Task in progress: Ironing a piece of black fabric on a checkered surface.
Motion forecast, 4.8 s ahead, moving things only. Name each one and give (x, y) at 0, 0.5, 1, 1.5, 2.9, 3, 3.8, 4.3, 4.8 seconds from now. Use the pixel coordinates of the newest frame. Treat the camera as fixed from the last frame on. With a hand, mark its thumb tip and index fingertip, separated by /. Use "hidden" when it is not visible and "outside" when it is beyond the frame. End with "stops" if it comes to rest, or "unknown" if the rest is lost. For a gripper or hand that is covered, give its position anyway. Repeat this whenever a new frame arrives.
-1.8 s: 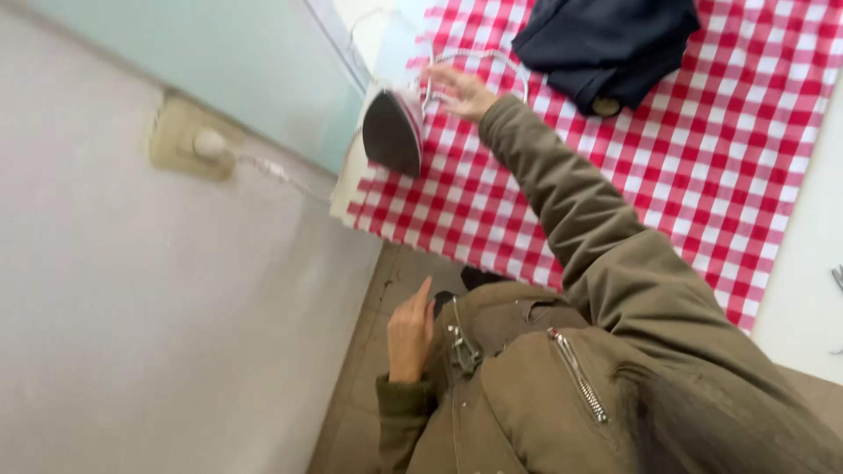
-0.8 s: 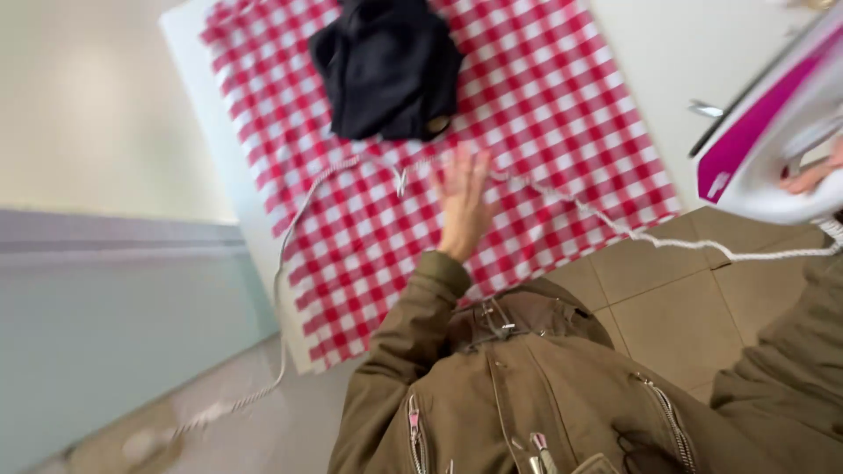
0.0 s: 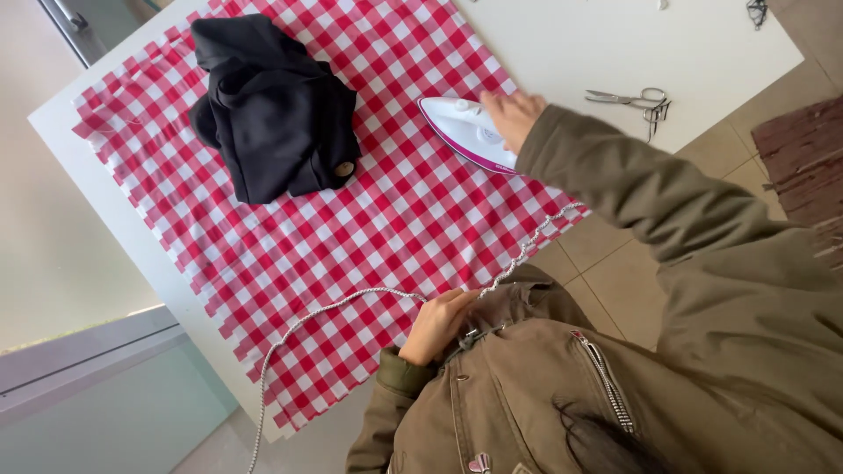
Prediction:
white and magenta iron: (474, 134) (465, 129) (457, 128) (458, 130) (467, 125) (468, 120) (486, 120) stops
black fabric garment: (277, 116) (277, 116) (277, 116) (277, 116) (277, 116) (277, 116) (277, 116) (264, 115) (274, 199)
braided iron power cord: (428, 299) (419, 301) (438, 306) (431, 305) (387, 300) (360, 289) (224, 75) (177, 36) (195, 56)
left hand: (472, 306)/(476, 292) (458, 305)/(464, 294) (453, 304)/(459, 291) (447, 303)/(454, 291) (400, 308)/(401, 298) (369, 304)/(365, 305) (147, 176)/(148, 182) (141, 117)/(157, 126) (156, 137)/(164, 145)
right hand: (507, 139)/(488, 95) (486, 137)/(483, 98) (468, 141)/(473, 89) (468, 145)/(477, 92) (495, 144)/(483, 101) (489, 139)/(473, 86) outside (284, 120)/(292, 52) (302, 230)/(290, 171)

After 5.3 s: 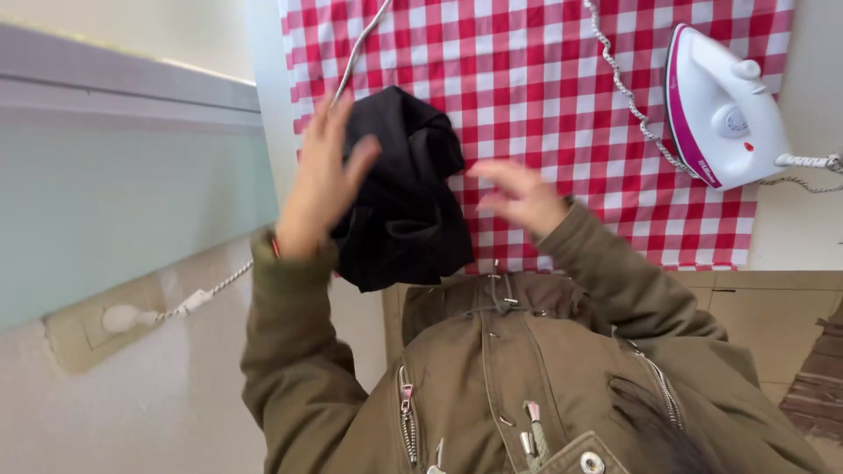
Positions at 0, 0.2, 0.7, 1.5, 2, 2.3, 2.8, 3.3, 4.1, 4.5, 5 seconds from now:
black fabric garment: (399, 191) (385, 182) (304, 259) (462, 171) (469, 165) (459, 164) (360, 152) (391, 152) (437, 151) (454, 175) (469, 162)
left hand: (373, 149)/(342, 94) (459, 266)/(414, 203) (106, 349)/(64, 338) (378, 181)/(350, 144) (327, 166)/(301, 152) (342, 137)/(316, 137) (229, 147)/(142, 95) (542, 269)/(545, 196) (353, 102)/(360, 64) (541, 314)/(564, 278) (503, 94)/(507, 63)
right hand: (481, 205)/(472, 172) (465, 156)/(477, 118) (502, 153)/(510, 129) (581, 190)/(613, 159) (656, 202)/(678, 173) (575, 235)/(593, 188) (397, 223)/(373, 201) (531, 232)/(529, 203) (532, 140)/(547, 140) (663, 181)/(666, 180) (616, 201)/(615, 195)

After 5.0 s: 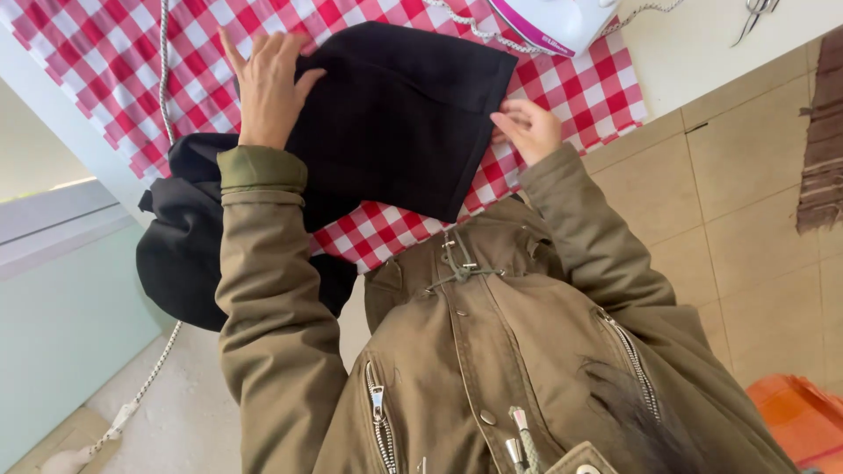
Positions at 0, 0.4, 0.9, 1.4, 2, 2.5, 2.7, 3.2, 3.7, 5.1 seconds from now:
white and magenta iron: (556, 18) (556, 18) (556, 18) (556, 18) (556, 18) (556, 18) (556, 18) (556, 18) (556, 18) (539, 68)
black fabric garment: (342, 145) (311, 163) (308, 178) (309, 192) (301, 182) (270, 186) (280, 194) (236, 218) (237, 215) (251, 217)
left hand: (315, 67)/(297, 34) (410, 132)/(410, 90) (485, 215)/(480, 159) (435, 271)/(454, 246) (430, 206)/(430, 197) (303, 170)/(316, 188) (231, 161)/(277, 202) (186, 244)/(171, 258) (121, 106)/(120, 113) unknown
right hand: (498, 114)/(497, 107) (494, 87)/(487, 91) (512, 57)/(503, 54) (512, 57)/(502, 54) (521, 50)/(498, 53) (483, 110)/(479, 91) (493, 125)/(504, 116) (401, 240)/(395, 231) (396, 264)/(391, 252) (555, 73)/(551, 33)

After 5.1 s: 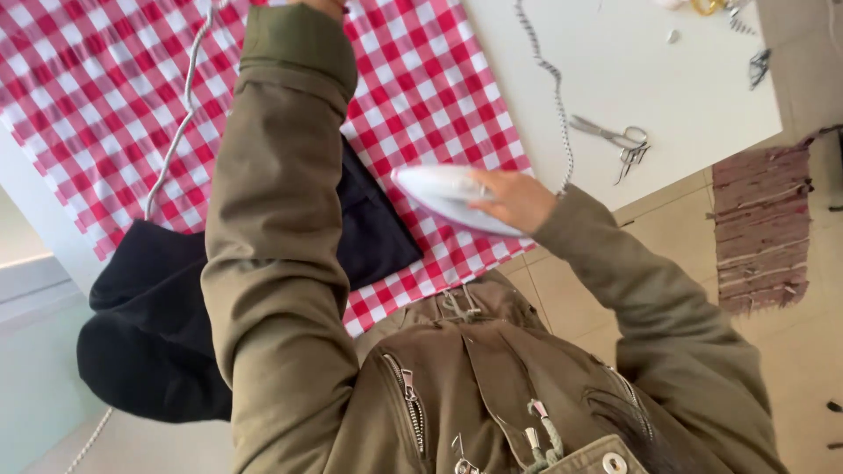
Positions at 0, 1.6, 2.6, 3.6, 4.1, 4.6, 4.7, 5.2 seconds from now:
white and magenta iron: (458, 198) (473, 164) (473, 164) (473, 164) (473, 164) (477, 169) (484, 170) (463, 162)
black fabric garment: (198, 309) (198, 309) (236, 277) (219, 279) (232, 279) (244, 280) stops
right hand: (474, 199)/(471, 169) (421, 231)/(422, 209) (406, 252)/(411, 239) (364, 258)/(369, 203) (362, 261)/(367, 203) (502, 170)/(508, 146) (500, 164)/(510, 148) (475, 155)/(474, 136)

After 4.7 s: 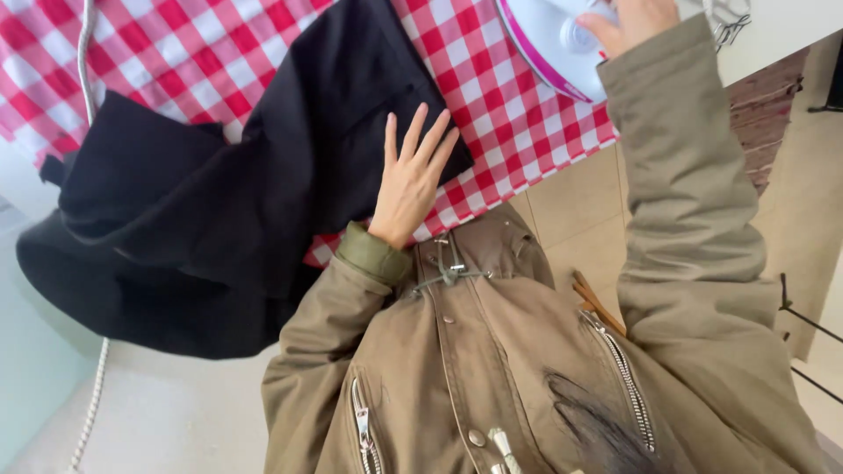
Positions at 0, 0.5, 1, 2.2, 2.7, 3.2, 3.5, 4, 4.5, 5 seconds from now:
white and magenta iron: (564, 37) (542, 23) (511, 64) (461, 67) (451, 62) (452, 54) (487, 99) (501, 115) (510, 131) (504, 129)
black fabric garment: (257, 191) (257, 191) (295, 199) (292, 217) (290, 218) (289, 218) (312, 217) (371, 195) (398, 190) (373, 205)
left hand: (429, 161)/(449, 125) (457, 110)/(428, 61) (405, 99)/(389, 89) (433, 143)/(426, 113) (441, 143)/(434, 112) (450, 164)/(443, 132) (476, 182)/(464, 181) (489, 184)/(481, 179) (454, 192)/(453, 199) (449, 112)/(421, 127)
right hand: (586, 27)/(603, 2) (561, 12)/outside (528, 86)/(513, 26) (475, 81)/(451, 29) (466, 77)/(438, 28) (468, 74)/(435, 29) (505, 116)/(464, 89) (515, 142)/(471, 124) (527, 151)/(483, 137) (525, 154)/(482, 134)

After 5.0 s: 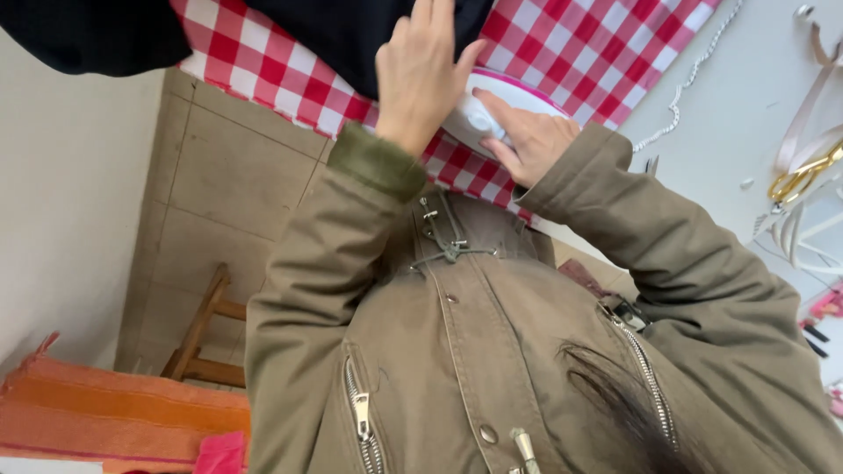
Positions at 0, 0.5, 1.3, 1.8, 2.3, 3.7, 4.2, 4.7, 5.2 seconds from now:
white and magenta iron: (498, 112) (497, 104) (503, 93) (495, 107) (496, 98) (527, 59) (564, 35) (622, 51) (624, 53)
black fabric garment: (323, 26) (305, 13) (348, 37) (347, 37) (348, 44) (327, 25) (312, 25) (312, 21) (322, 19)
left hand: (474, 46)/(444, 23) (425, 34)/(417, 3) (419, 143)/(417, 147) (423, 152)/(421, 158) (409, 134)/(410, 132) (430, 46)/(417, 40) (396, 39)/(411, 14) (402, 39)/(397, 9) (418, 86)/(409, 49)
right hand: (488, 151)/(479, 96) (497, 139)/(500, 78) (494, 127)/(492, 66) (486, 140)/(479, 82) (494, 136)/(497, 76) (541, 93)/(544, 28) (575, 45)/outside (637, 49)/outside (433, 163)/(433, 92)

